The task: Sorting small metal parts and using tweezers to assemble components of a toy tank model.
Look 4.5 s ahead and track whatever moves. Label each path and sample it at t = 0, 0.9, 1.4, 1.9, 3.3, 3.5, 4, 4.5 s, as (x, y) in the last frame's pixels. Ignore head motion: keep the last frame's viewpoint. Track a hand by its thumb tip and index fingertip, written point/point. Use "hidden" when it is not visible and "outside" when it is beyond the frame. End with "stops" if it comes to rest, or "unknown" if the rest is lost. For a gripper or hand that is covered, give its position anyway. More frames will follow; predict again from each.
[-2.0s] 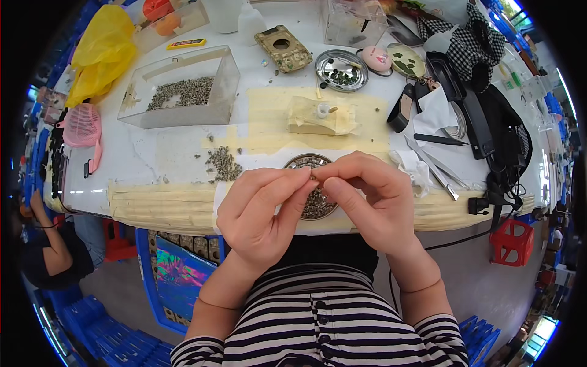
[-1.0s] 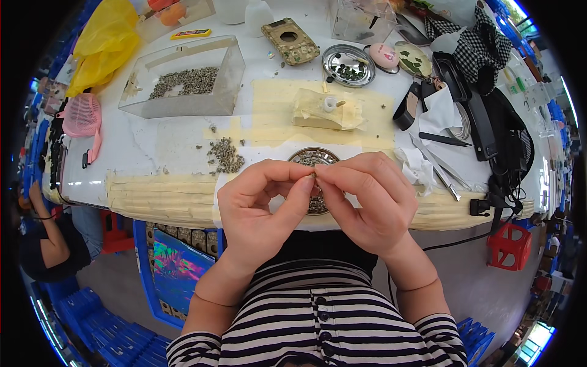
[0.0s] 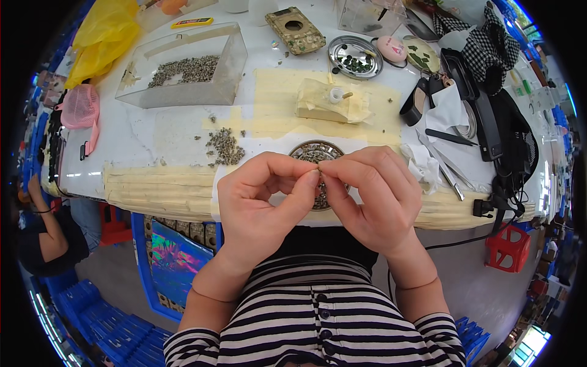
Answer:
small grey metal part: (318, 168) (325, 172) (329, 177) (329, 185) (328, 201) stops
left hand: (311, 179)/(312, 169) (312, 179)/(312, 166) (317, 177)/(319, 169) (315, 186)/(319, 180) (318, 204)/(314, 200) stops
right hand: (332, 172)/(337, 165) (334, 176)/(341, 168) (334, 182)/(343, 174) (338, 186)/(347, 175) (339, 197)/(346, 191) (339, 197)/(348, 192) (338, 196)/(348, 189) (339, 201)/(351, 193)

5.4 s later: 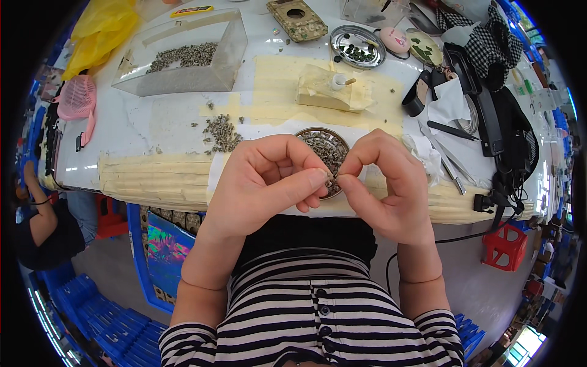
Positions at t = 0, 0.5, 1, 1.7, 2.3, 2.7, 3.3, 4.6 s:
small grey metal part: (329, 176) (309, 150) (304, 143) (323, 169) (330, 172) (333, 174) (334, 182) (324, 169)
left hand: (320, 174)/(319, 174) (294, 144)/(301, 156) (287, 140)/(299, 150) (316, 177)/(315, 167) (320, 180)/(322, 170) (323, 183)/(327, 169) (322, 185)/(331, 180) (316, 179)/(315, 162)
right hand: (343, 179)/(353, 174) (361, 159)/(369, 154) (364, 157)/(373, 152) (373, 164)/(374, 157) (373, 180)/(381, 170) (345, 178)/(353, 171) (340, 186)/(352, 178) (334, 185)/(329, 163)

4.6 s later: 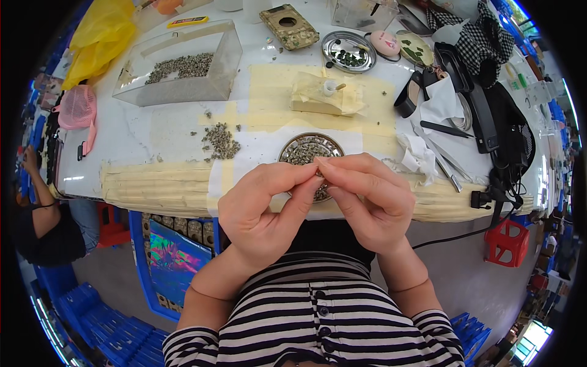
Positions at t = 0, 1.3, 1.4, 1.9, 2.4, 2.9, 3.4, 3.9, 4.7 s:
small grey metal part: (318, 172) (319, 173) (318, 174) (305, 168) (295, 159) (298, 166) (293, 167) (286, 162) (294, 164)
silver pointed craft knife: (439, 161) (439, 161) (439, 161) (439, 161) (439, 161) (439, 161) (443, 162) (427, 157) (452, 140)
left hand: (312, 182)/(309, 166) (309, 183)/(312, 164) (310, 183)/(314, 164) (290, 170)/(307, 161) (277, 160)/(297, 152) (289, 170)/(299, 159) (285, 174)/(292, 160) (278, 168)/(286, 155) (285, 172)/(293, 157)
right hand: (329, 187)/(323, 166) (329, 187)/(325, 173) (329, 188)/(325, 173) (343, 189)/(341, 172) (371, 179)/(372, 162) (447, 161)/(451, 155) (444, 155)/(446, 152) (436, 164)/(438, 158) (450, 151)/(452, 141)

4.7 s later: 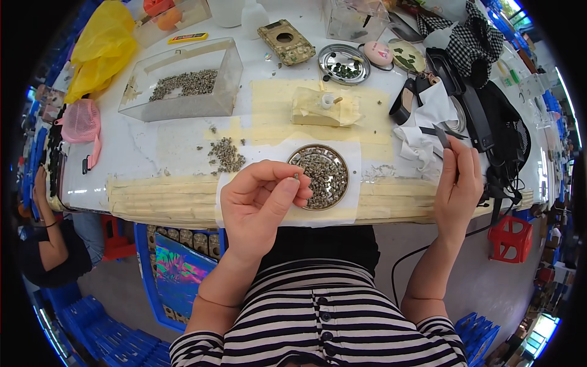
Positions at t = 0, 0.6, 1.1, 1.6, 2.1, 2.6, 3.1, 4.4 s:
silver pointed craft knife: (445, 142) (346, 184) stops
left hand: (288, 183)/(295, 168) (290, 184)/(298, 170) (293, 187)/(300, 172) (297, 191)/(301, 176) (296, 193)/(300, 178) (294, 191)/(300, 177) stops
right hand: (444, 153)/(446, 143) (345, 192)/(320, 168) (345, 192)/(320, 170) (351, 195)/(324, 171) stops

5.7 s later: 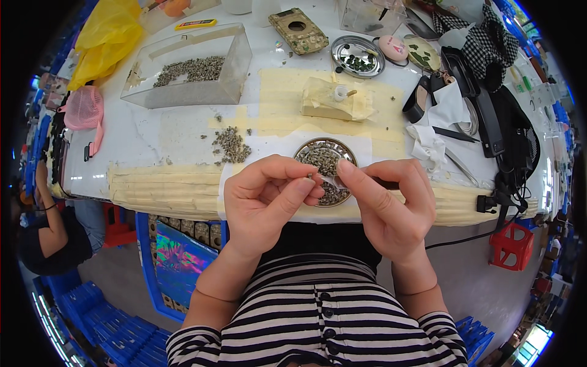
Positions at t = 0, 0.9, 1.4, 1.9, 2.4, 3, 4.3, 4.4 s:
silver pointed craft knife: (367, 183) (359, 188) stops
right hand: (362, 189)/(344, 167) (357, 194)/(339, 171) (347, 195)/(333, 167) (343, 196)/(328, 169) (345, 193)/(329, 167) stops

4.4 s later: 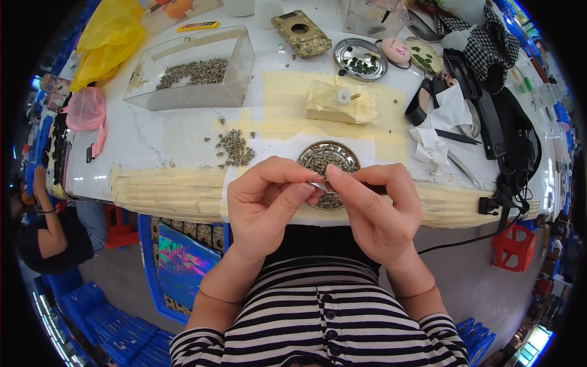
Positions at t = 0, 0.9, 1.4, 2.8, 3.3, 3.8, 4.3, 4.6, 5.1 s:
small grey metal part: (307, 182) (292, 183) (313, 208) (326, 209) (329, 203) (320, 197) stops
silver pointed craft knife: (358, 190) (388, 217) (414, 218) (361, 242) (362, 233) (363, 204) (369, 200) stops
right hand: (350, 193)/(333, 169) (378, 206)/(391, 208) (400, 220)/(384, 202) (350, 218)/(340, 202) (345, 206)/(342, 196) (342, 207)/(343, 177) (349, 203)/(333, 178) (349, 204)/(332, 181) (352, 208)/(328, 181)

